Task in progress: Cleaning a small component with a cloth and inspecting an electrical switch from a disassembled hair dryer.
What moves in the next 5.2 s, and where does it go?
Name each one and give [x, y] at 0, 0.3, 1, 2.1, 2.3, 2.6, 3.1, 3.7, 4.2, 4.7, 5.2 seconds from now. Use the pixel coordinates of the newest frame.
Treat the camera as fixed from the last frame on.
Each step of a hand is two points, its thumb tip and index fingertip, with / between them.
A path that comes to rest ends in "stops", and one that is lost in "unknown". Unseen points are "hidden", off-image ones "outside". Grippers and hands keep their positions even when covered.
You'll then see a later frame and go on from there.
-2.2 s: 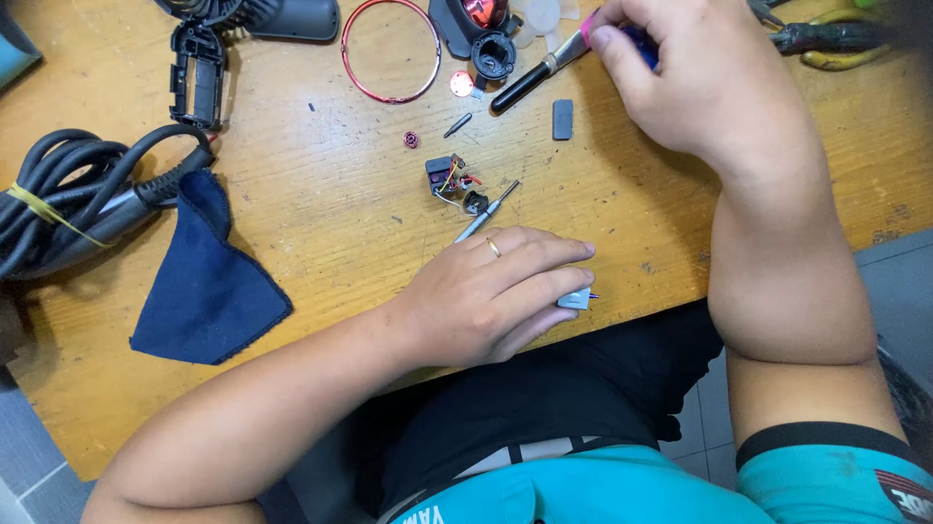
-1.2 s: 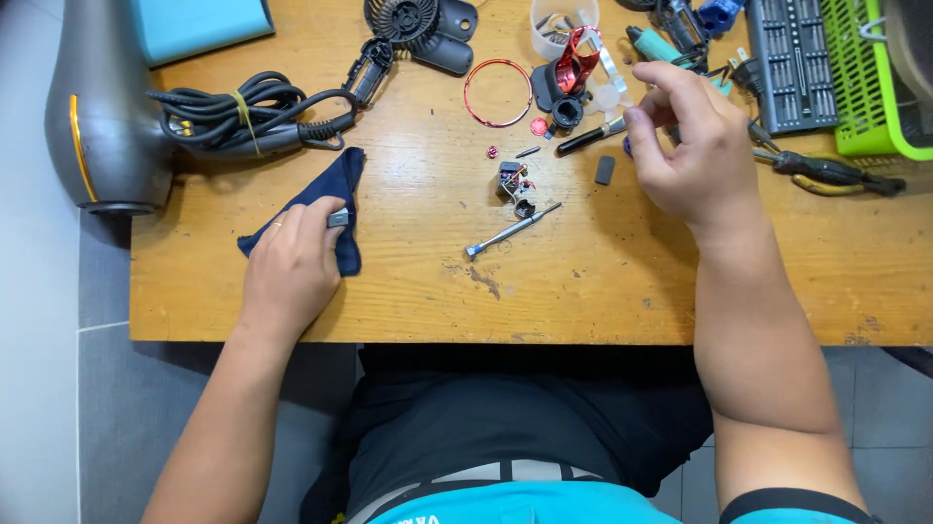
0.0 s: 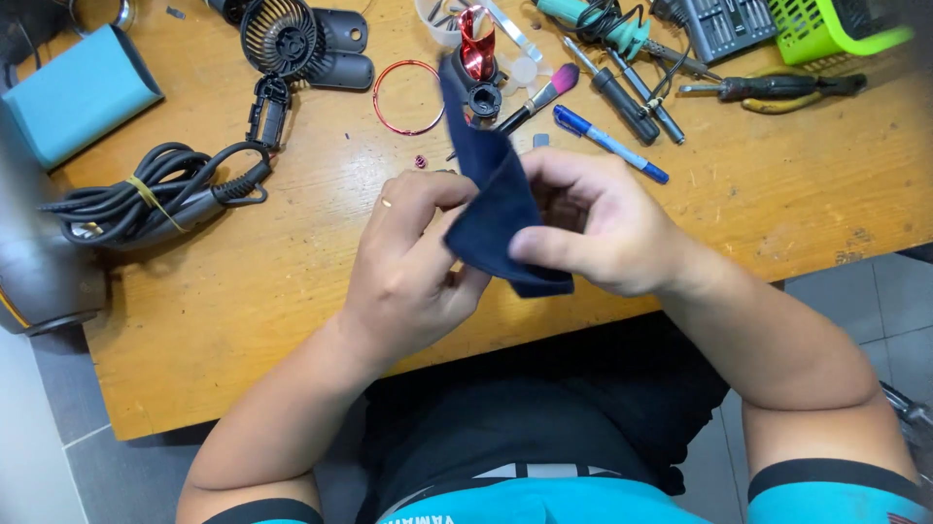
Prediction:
dark blue cloth: [499, 211] [483, 189] [521, 151] [520, 209] [519, 222] [511, 229] [494, 232] [502, 221] [494, 207] [505, 208] [485, 204]
small silver motor: hidden hidden [538, 154] hidden hidden hidden hidden [493, 207] [487, 203] [481, 200] [475, 196]
left hand: [483, 226]/[482, 211] [512, 242]/[485, 168] [485, 232]/[483, 190] [504, 243]/[486, 178] [495, 232]/[491, 199] [480, 224]/[486, 214] [464, 208]/[466, 204] [496, 235]/[481, 193] [479, 217]/[472, 179] [496, 228]/[482, 192] [482, 214]/[464, 176]
right hand: [515, 247]/[487, 200] [502, 195]/[492, 197] [558, 138]/[513, 118] [527, 190]/[507, 185] [519, 196]/[504, 198] [518, 203]/[491, 191] [506, 237]/[496, 207] [517, 239]/[514, 187] [504, 206]/[489, 178] [504, 207]/[503, 192] [514, 204]/[492, 199]

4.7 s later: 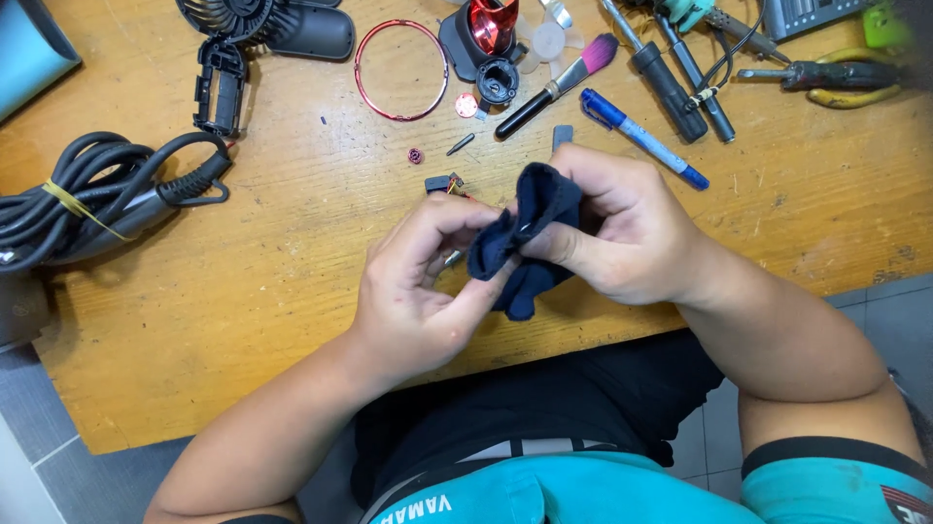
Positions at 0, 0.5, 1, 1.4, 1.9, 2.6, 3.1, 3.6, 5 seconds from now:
dark blue cloth: [525, 240] [499, 234] [511, 253] [501, 263] [506, 261] [363, 181] [371, 183] [448, 298] [483, 245]
small silver motor: [495, 229] [488, 224] [501, 238] [499, 237] [496, 237] [317, 138] [345, 142] [486, 258] [471, 213]
left hand: [513, 263]/[498, 221] [496, 246]/[474, 194] [500, 255]/[492, 221] [488, 263]/[472, 235] [483, 246]/[495, 219] [264, 131]/[321, 59] [300, 152]/[326, 97] [452, 238]/[479, 226] [477, 228]/[484, 188]
right hand: [524, 241]/[522, 218] [537, 243]/[508, 226] [523, 249]/[501, 220] [533, 232]/[491, 196] [527, 241]/[514, 219] [620, 123]/[581, 95] [619, 118]/[594, 90] [494, 281]/[497, 214] [528, 222]/[508, 218]

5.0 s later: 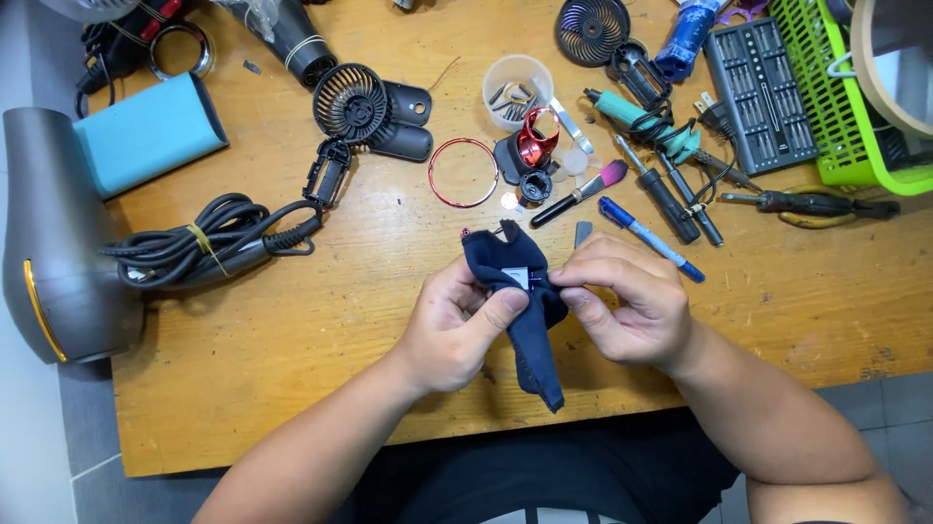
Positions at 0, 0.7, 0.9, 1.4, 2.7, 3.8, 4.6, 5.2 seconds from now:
dark blue cloth: [522, 306] [503, 315] [515, 302] [510, 300] [516, 298] [479, 293] [495, 326] [502, 316]
left hand: [518, 292]/[526, 262] [497, 272]/[514, 279] [518, 296]/[515, 266] [509, 292]/[509, 268] [500, 295]/[512, 302] [470, 259]/[481, 280] [500, 280]/[496, 318] [493, 283]/[501, 325]
right hand: [564, 286]/[548, 282] [564, 278]/[548, 277] [562, 280]/[547, 276] [564, 282]/[551, 278] [561, 291]/[548, 273] [559, 294]/[552, 270] [555, 292]/[551, 266] [558, 288]/[557, 262]

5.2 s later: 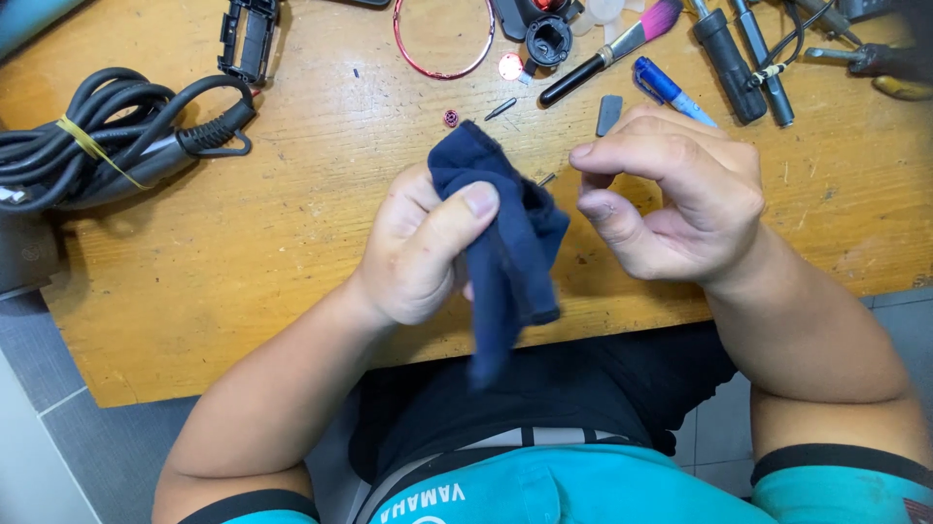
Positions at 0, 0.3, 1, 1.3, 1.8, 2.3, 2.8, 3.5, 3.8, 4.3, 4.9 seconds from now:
dark blue cloth: [503, 240] [455, 246] [542, 233] [542, 201] [546, 237] [565, 262] [329, 263] [295, 256] stops
small silver motor: hidden hidden hidden [521, 180] [546, 217] [657, 206] [627, 109] [546, 195] [529, 181] [497, 191] [472, 148]
black switch with wired round end cap: hidden hidden hidden hidden [487, 156] [487, 156] [487, 156] [487, 156] [487, 156] [487, 156] [507, 187]
left hand: [491, 192]/[501, 247] [469, 144]/[492, 209] [506, 210]/[529, 189] [514, 210]/[541, 145] [553, 258]/[518, 228] [551, 254]/[560, 263] [310, 257]/[281, 193] [546, 220]/[550, 161] [540, 198]/[528, 152] [514, 201]/[498, 154] [476, 177]/[463, 119]
right hand: [580, 196]/[580, 158] [584, 200]/[579, 158] [590, 201]/[588, 152] [591, 197]/[587, 152] [594, 247]/[600, 182] [672, 241]/[637, 161] [628, 142]/[629, 102] [541, 200]/[565, 182] [541, 176]/[587, 110] [537, 168]/[543, 145] [497, 218]/[518, 178]

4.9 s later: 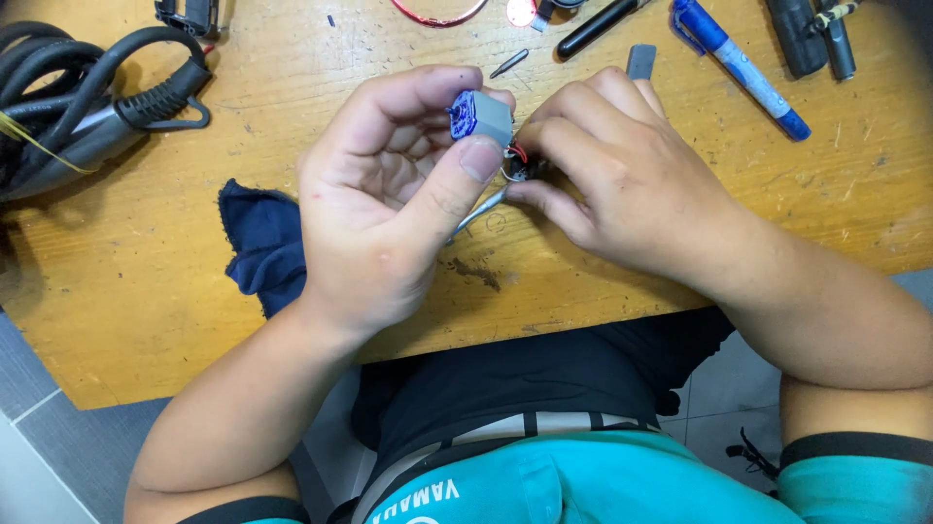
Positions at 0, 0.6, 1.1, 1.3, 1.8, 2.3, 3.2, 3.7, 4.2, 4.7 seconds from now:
small silver motor: [481, 118] [491, 125] [487, 120] [492, 120] [509, 125] [522, 134] [544, 157] [508, 112] [531, 134] [527, 122]
black switch with wired round end cap: [518, 160] [560, 145] [576, 124] [584, 117] [589, 102] [578, 107] [580, 117] [575, 115] [588, 132] [579, 127]
left hand: [487, 156]/[469, 80] [485, 156]/[488, 91] [483, 145]/[482, 87] [487, 146]/[486, 88] [506, 149]/[503, 99] [518, 157]/[518, 107] [540, 178]/[551, 129] [503, 132]/[508, 75] [535, 165]/[529, 107] [530, 157]/[510, 99]
right hand: [506, 196]/[530, 149] [545, 182]/[555, 110] [585, 135]/[621, 71] [601, 121]/[657, 80] [652, 72]/[628, 64] [643, 59]/[634, 53] [611, 56]/[599, 43] [633, 48]/outside [612, 69]/[613, 8] [566, 133]/[573, 69]

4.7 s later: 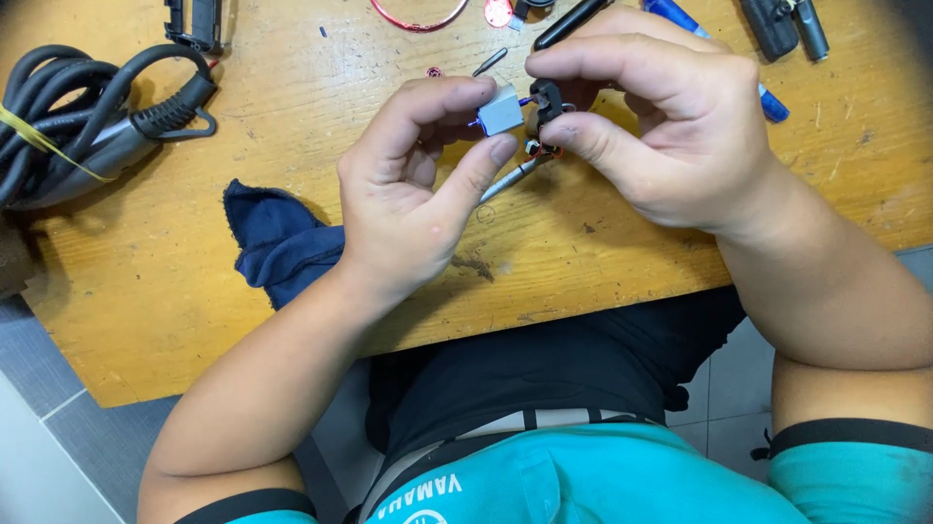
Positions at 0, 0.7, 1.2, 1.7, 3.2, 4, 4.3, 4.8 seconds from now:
small silver motor: [500, 112] [512, 126] [512, 130] [510, 131] [507, 143] [516, 151] stops
black switch with wired round end cap: [547, 114] [547, 116] [547, 132] stops
left hand: [506, 146]/[482, 91] [516, 161]/[500, 104] [517, 158]/[507, 105] [508, 157]/[505, 106] [514, 163]/[490, 124] [521, 166]/[504, 131] stops
right hand: [537, 121]/[539, 60] [536, 141]/[535, 79] [521, 155]/[533, 97] [531, 154]/[540, 91] [562, 150]/[552, 90] [557, 162]/[548, 100] [549, 165]/[545, 106] [535, 167]/[543, 109]

